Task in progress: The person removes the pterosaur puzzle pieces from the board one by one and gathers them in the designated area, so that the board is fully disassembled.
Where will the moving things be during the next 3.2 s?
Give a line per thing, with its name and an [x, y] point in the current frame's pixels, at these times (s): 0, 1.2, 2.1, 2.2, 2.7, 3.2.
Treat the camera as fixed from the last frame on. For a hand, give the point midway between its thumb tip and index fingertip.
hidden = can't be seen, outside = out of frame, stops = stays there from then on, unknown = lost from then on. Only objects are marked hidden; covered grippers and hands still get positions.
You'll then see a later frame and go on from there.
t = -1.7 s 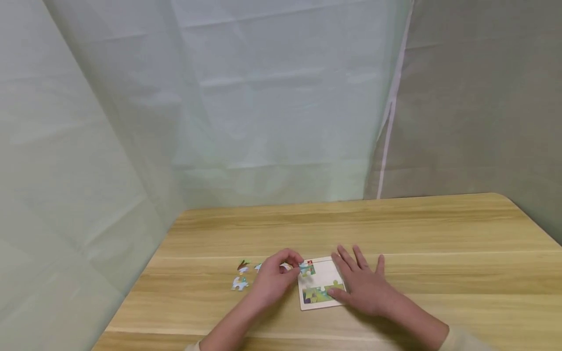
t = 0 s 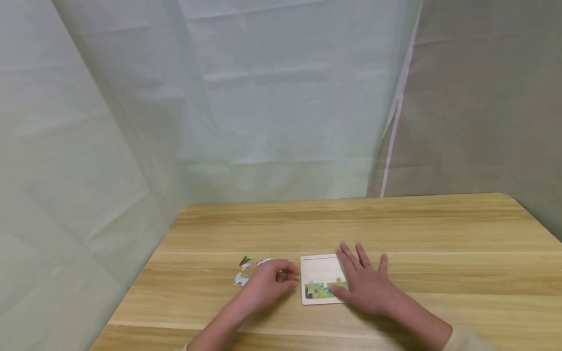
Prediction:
green corner puzzle piece with purple patch: [311, 292] [311, 292] [305, 285] [300, 282] [276, 285] hidden
left hand: [288, 282] [304, 292] [295, 277] [289, 275] [265, 277] unknown

